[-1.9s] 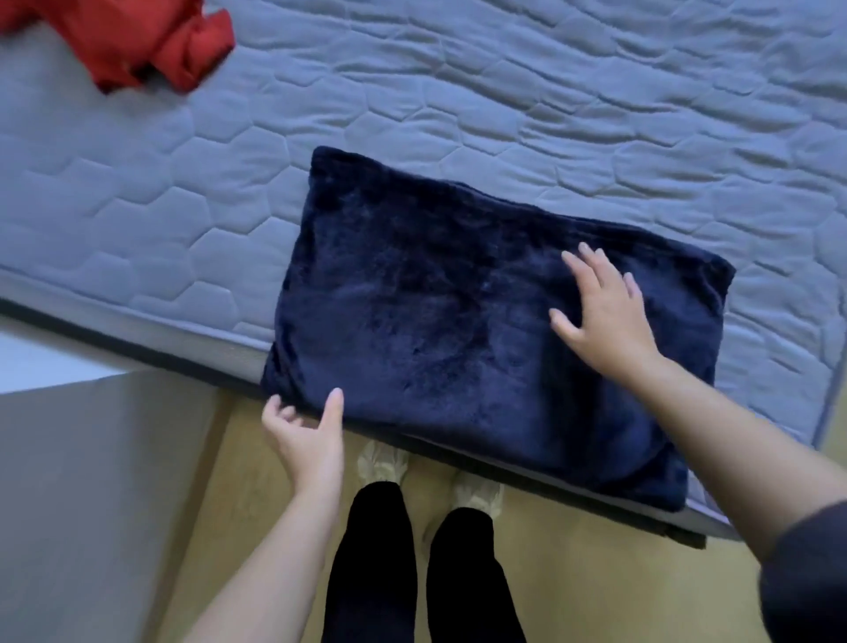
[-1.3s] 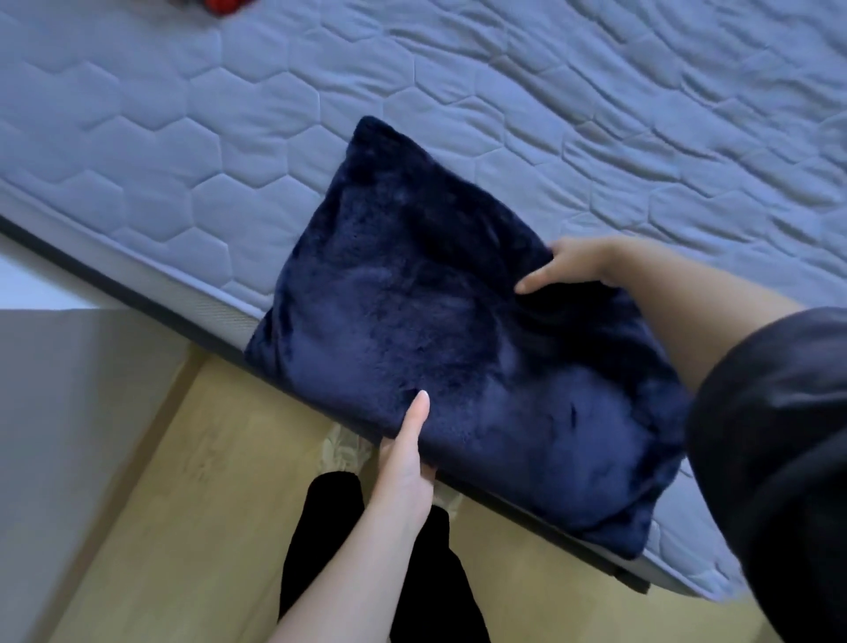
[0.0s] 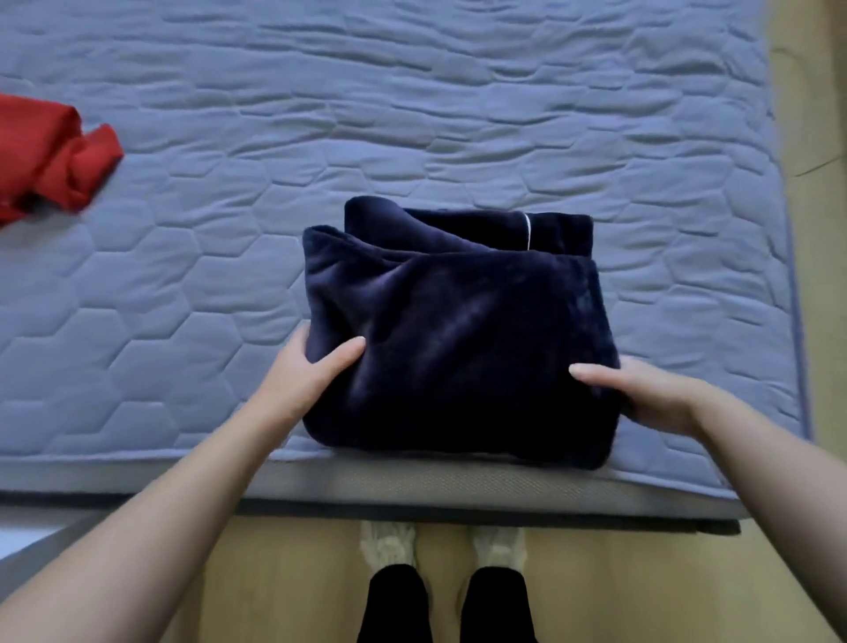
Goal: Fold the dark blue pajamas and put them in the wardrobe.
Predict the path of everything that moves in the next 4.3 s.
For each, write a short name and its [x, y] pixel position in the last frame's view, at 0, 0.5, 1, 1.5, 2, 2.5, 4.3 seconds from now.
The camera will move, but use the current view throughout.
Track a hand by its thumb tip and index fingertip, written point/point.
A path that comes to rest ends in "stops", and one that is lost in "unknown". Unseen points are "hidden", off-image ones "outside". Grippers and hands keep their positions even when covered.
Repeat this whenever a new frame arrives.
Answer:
dark blue fleece pajamas: [461, 345] [467, 314] [469, 306] [469, 306] [469, 306] [465, 305] hidden
left hand: [368, 338]/[351, 328] [368, 224]/[363, 246] [419, 306]/[409, 251] [388, 282]/[362, 239] [440, 256]/[447, 202] [379, 258]/[362, 269] unknown
right hand: [564, 376]/[547, 366] [563, 278]/[570, 267] [461, 302]/[471, 239] [469, 297]/[479, 252] [482, 264]/[487, 213] [565, 287]/[598, 278] unknown

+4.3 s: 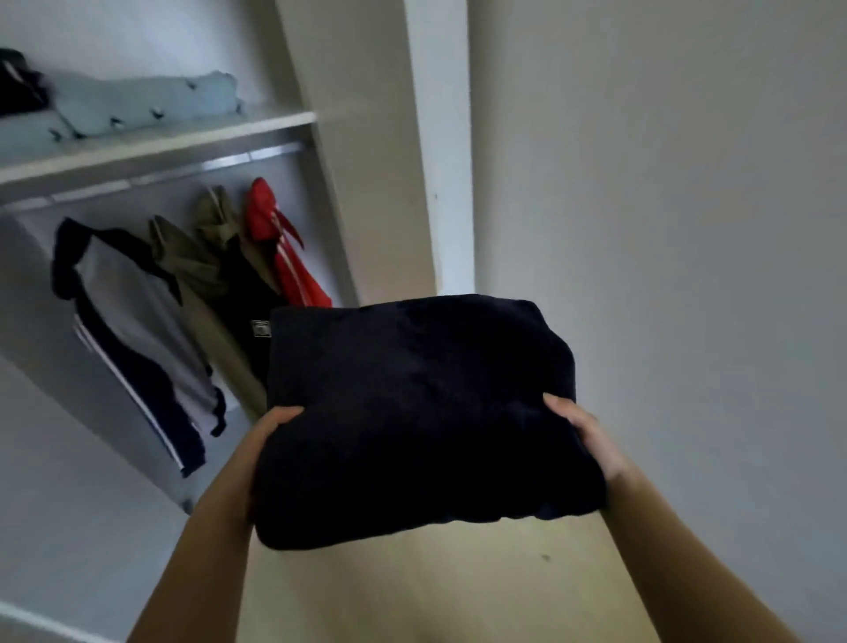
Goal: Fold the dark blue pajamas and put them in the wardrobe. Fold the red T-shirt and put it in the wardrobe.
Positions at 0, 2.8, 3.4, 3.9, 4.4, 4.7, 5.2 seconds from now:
dark blue fleece pajamas: [427, 418] [131, 57] [118, 65] [116, 56] [82, 37] [82, 37] hidden
left hand: [309, 414]/[317, 419] [47, 35]/[38, 35] [101, 46]/[86, 53] [79, 21]/[69, 21] [112, 66]/[101, 45] [166, 75]/[174, 75] [432, 227]/[439, 234]
right hand: [533, 398]/[506, 406] [187, 46]/[190, 51] [121, 35]/[131, 28] [164, 46]/[177, 52] [173, 75]/[173, 60] [213, 90]/[216, 81] [463, 227]/[472, 221]

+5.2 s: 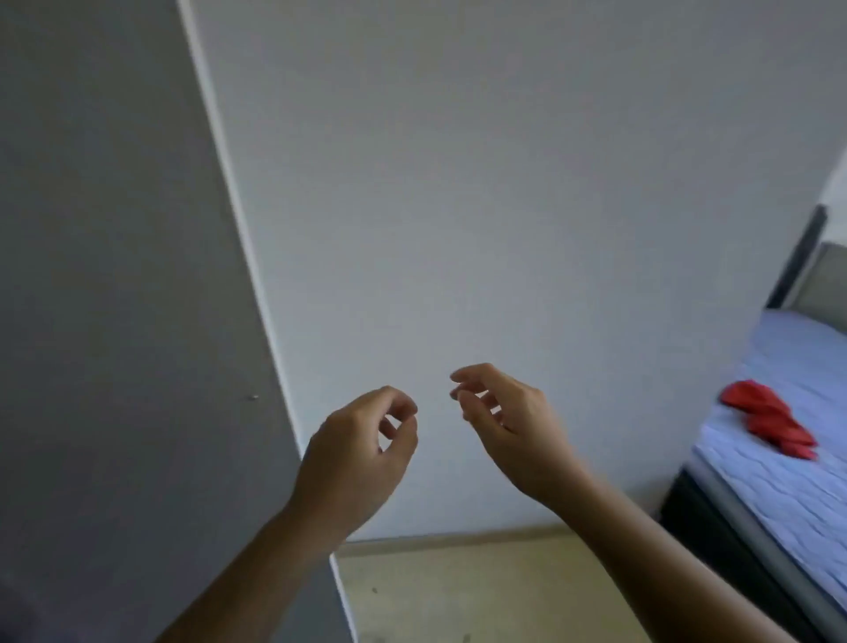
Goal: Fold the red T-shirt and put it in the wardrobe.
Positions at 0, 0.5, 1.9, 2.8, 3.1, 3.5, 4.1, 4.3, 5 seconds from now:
red polo T-shirt: [770, 418] [770, 418] [770, 418] [799, 428] outside outside outside outside outside
left hand: [414, 414]/[420, 417] [737, 376]/[746, 383] [802, 440]/[800, 440] [786, 454]/[799, 461] outside outside outside outside outside
right hand: [461, 391]/[447, 379] [793, 392]/[784, 387] [844, 465]/[841, 466] [822, 476]/[829, 475] outside outside outside outside outside

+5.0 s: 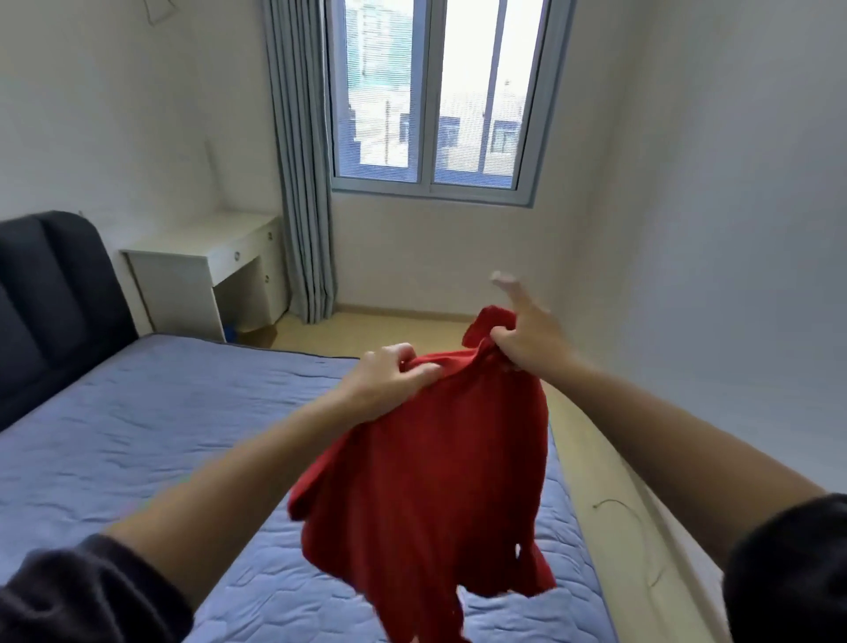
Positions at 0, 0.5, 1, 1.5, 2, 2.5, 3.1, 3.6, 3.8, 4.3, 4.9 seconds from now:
red polo T-shirt: [430, 484] [429, 501] [460, 492] [440, 530] [439, 529] [437, 336] [424, 474] [441, 541] [438, 493] [421, 450] [423, 457]
left hand: [431, 368]/[417, 376] [389, 355]/[408, 356] [388, 390]/[380, 384] [335, 413]/[320, 407] [321, 386]/[328, 392] [323, 262]/[337, 268] [414, 340]/[446, 342] [445, 393]/[426, 378] [395, 354]/[411, 357] [293, 344]/[307, 349] [328, 339]/[342, 337]
right hand: [499, 327]/[490, 291] [534, 382]/[509, 389] [537, 426]/[568, 421] [594, 409]/[599, 416] [595, 400]/[587, 407] [609, 295]/[587, 293] [462, 362]/[450, 314] [435, 354]/[442, 347] [460, 324]/[469, 322] [560, 381]/[561, 379] [560, 368]/[545, 357]

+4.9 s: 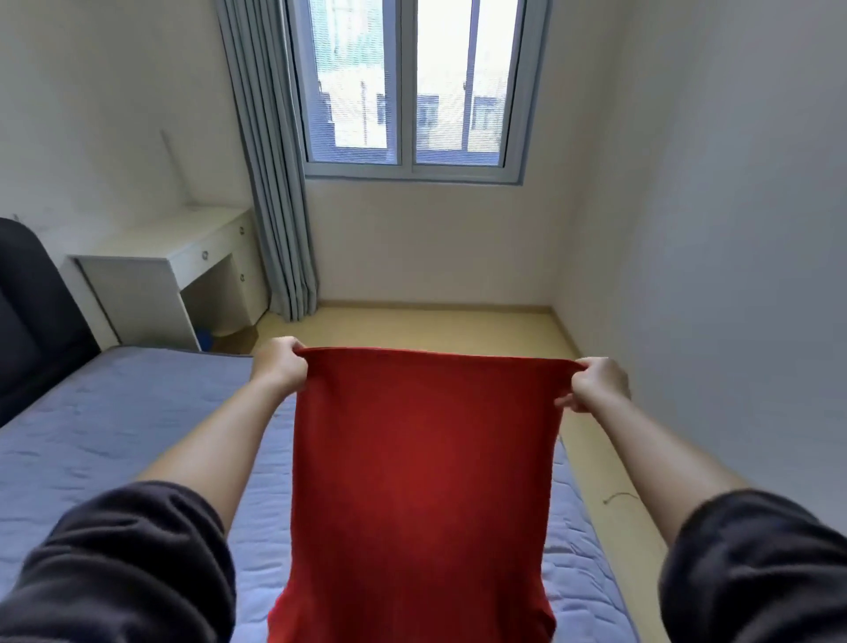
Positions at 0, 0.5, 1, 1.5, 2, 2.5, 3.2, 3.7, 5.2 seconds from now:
red polo T-shirt: [421, 510] [447, 414] outside outside outside outside outside outside outside
left hand: [290, 366]/[309, 361] [300, 386]/[311, 385] outside outside outside outside outside outside/[423, 638] outside/[309, 620]
right hand: [585, 384]/[564, 370] [597, 408]/[578, 393] outside outside outside outside outside outside outside/[452, 617]

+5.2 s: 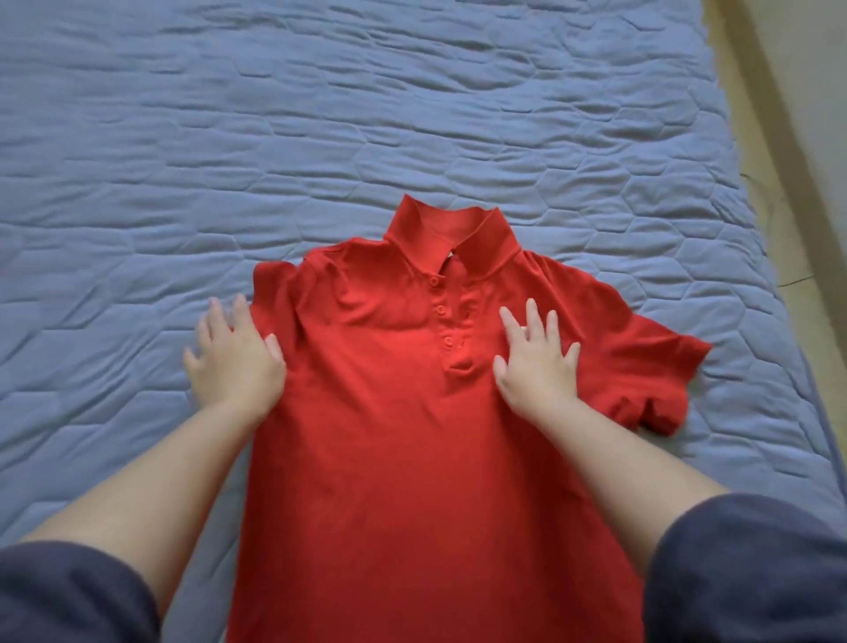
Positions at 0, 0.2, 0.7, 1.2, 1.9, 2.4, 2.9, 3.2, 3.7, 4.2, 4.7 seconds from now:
red polo T-shirt: [437, 451] [426, 448] [423, 423] [416, 439] [446, 452] [454, 457] [434, 447] [449, 449] [414, 433] [376, 427] [422, 475]
left hand: [271, 338]/[235, 302] [275, 309]/[263, 316] [218, 307]/[206, 320] [321, 292]/[313, 289] [422, 408]/[390, 356] [427, 395]/[407, 354] [503, 395]/[492, 405] [435, 376]/[425, 382] [306, 416]/[295, 416] [270, 407]/[259, 449] [269, 504]/[250, 532]
right hand: [496, 355]/[505, 304] [398, 349]/[399, 302] [376, 316]/[382, 271] [431, 337]/[434, 291] [652, 367]/[656, 365] [573, 349]/[564, 341] [547, 296]/[531, 286] [498, 309]/[490, 272] [313, 290]/[324, 289] [301, 262]/[304, 258] [313, 390]/[309, 343]

